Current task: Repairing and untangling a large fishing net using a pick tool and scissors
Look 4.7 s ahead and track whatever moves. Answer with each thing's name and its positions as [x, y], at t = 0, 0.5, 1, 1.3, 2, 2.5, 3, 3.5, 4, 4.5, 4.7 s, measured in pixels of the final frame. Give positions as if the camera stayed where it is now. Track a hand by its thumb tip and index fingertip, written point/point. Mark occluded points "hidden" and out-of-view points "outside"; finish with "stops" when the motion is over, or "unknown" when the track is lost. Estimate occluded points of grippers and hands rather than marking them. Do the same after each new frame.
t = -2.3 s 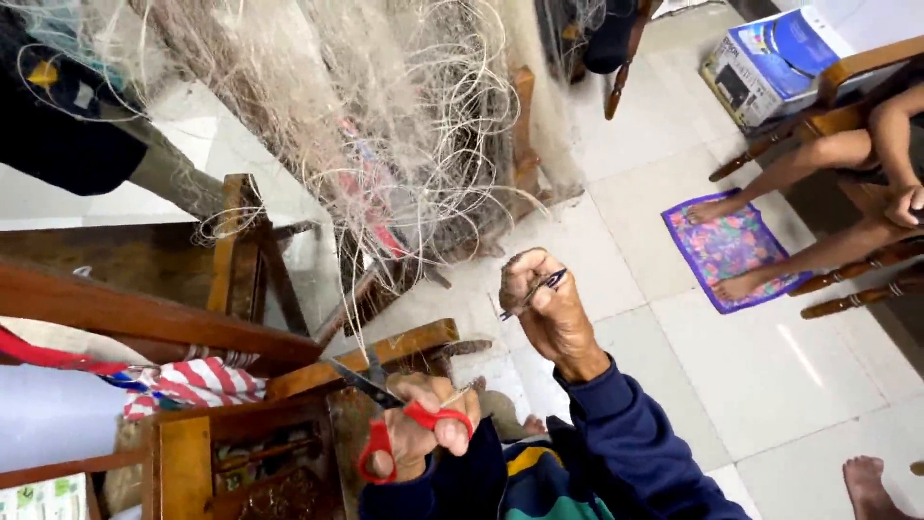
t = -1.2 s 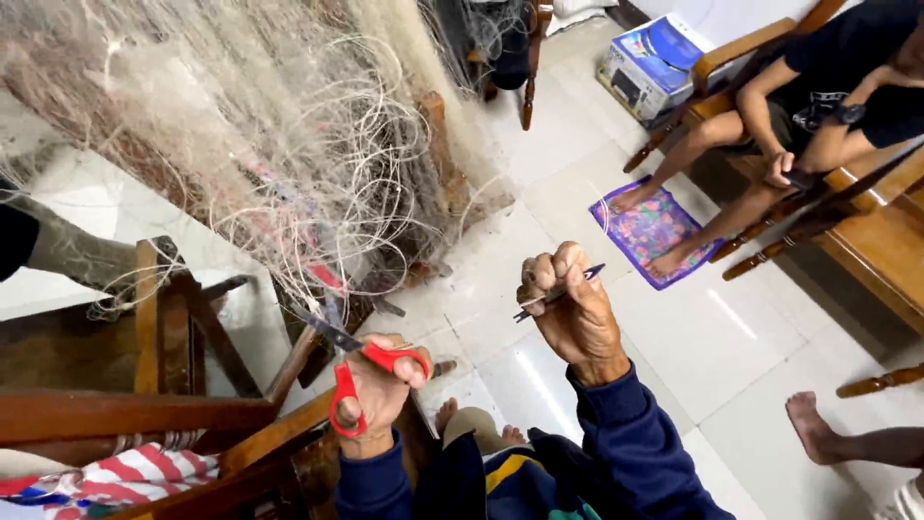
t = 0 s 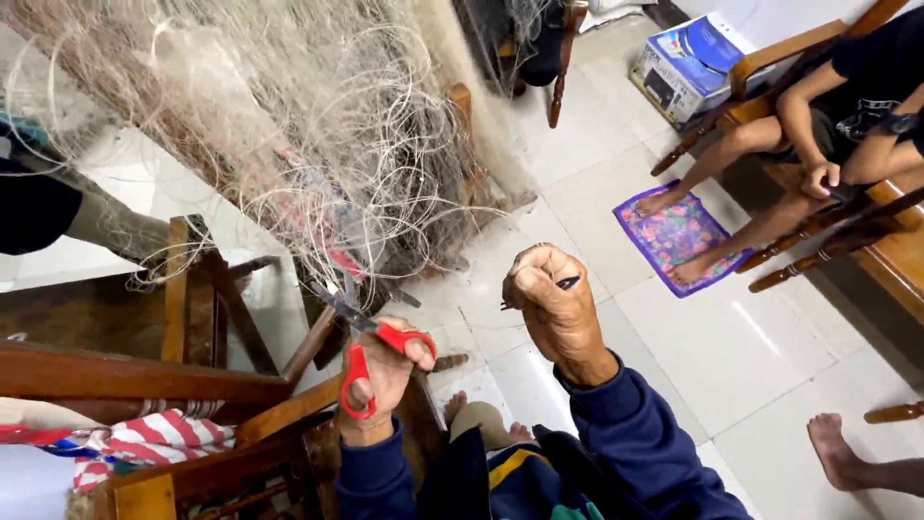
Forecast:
red-handled scissors: [362, 326] [375, 359] [492, 365] [485, 358] [475, 343] [474, 338] [472, 338] [465, 343] [472, 343] [470, 341] [458, 344]
dark blue net pick tool: [546, 292] [554, 295] [526, 298] [525, 303] [517, 308] stops
left hand: [361, 395]/[396, 323] [404, 409]/[389, 337] [513, 404]/[482, 351] [505, 385]/[468, 344] [501, 372]/[459, 329] [497, 368]/[458, 328] [491, 367]/[460, 331] [490, 370]/[454, 330] [490, 369]/[454, 329] [478, 364]/[457, 335] [479, 367]/[453, 339]
right hand: [518, 275]/[516, 272] [517, 272]/[517, 279] [486, 276]/[493, 277] [486, 281]/[492, 281] [479, 288]/[485, 292] [477, 291]/[482, 294] [475, 294]/[480, 297] [480, 290]/[484, 293] [478, 294]/[482, 296] [474, 296]/[478, 298] [479, 290]/[483, 295]

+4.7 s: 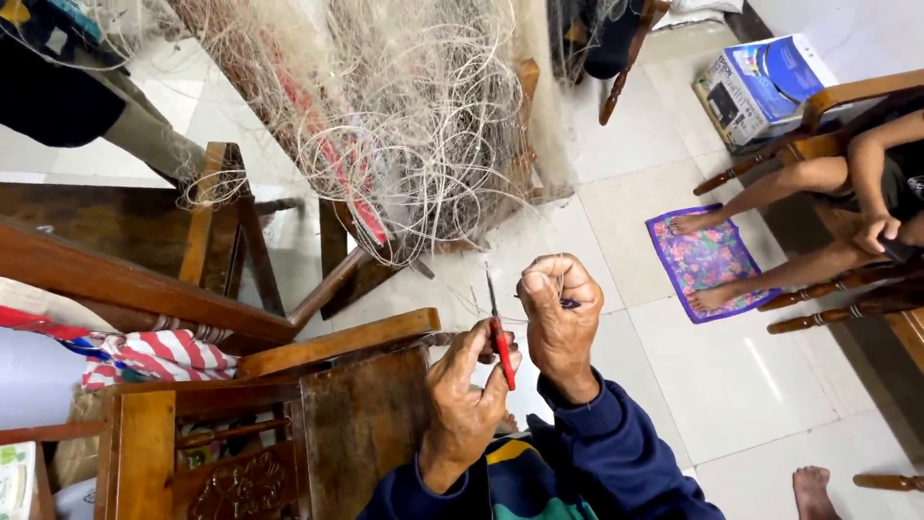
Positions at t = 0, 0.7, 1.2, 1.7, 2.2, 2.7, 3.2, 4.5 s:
red-handled scissors: [498, 328] [426, 333] [526, 377] [518, 366] [497, 407] [422, 324] [422, 258] [416, 261]
dark blue net pick tool: [567, 303] [613, 291] [588, 301] [566, 303] [562, 300] [576, 301] [605, 308] [672, 309]
left hand: [515, 355]/[494, 322] [459, 366]/[447, 336] [532, 418]/[535, 384] [525, 405]/[525, 376] [507, 432]/[508, 399] [451, 365]/[435, 320] [403, 308]/[453, 255] [385, 342]/[463, 250]
right hand: [533, 277]/[532, 283] [613, 260]/[603, 269] [581, 275]/[572, 284] [554, 281]/[545, 285] [558, 277]/[548, 282] [576, 273]/[565, 280] [605, 280]/[593, 281] [676, 279]/[664, 280]

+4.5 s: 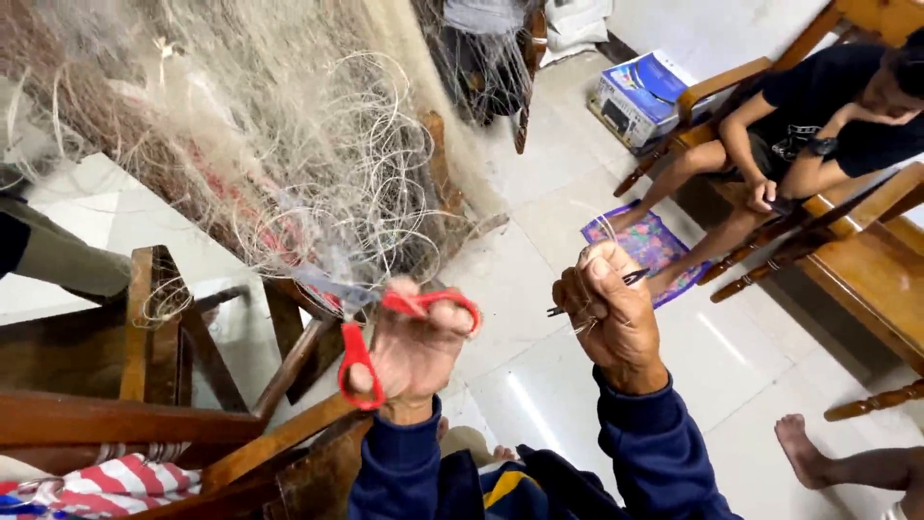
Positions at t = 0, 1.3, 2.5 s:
red-handled scissors: [364, 305] [335, 351] [329, 351]
dark blue net pick tool: [599, 292] [569, 276] [542, 275]
left hand: [350, 389]/[406, 285] [330, 422]/[360, 340] [327, 411]/[365, 350]
right hand: [594, 265]/[586, 269] [544, 280]/[538, 242] [516, 268]/[523, 275]

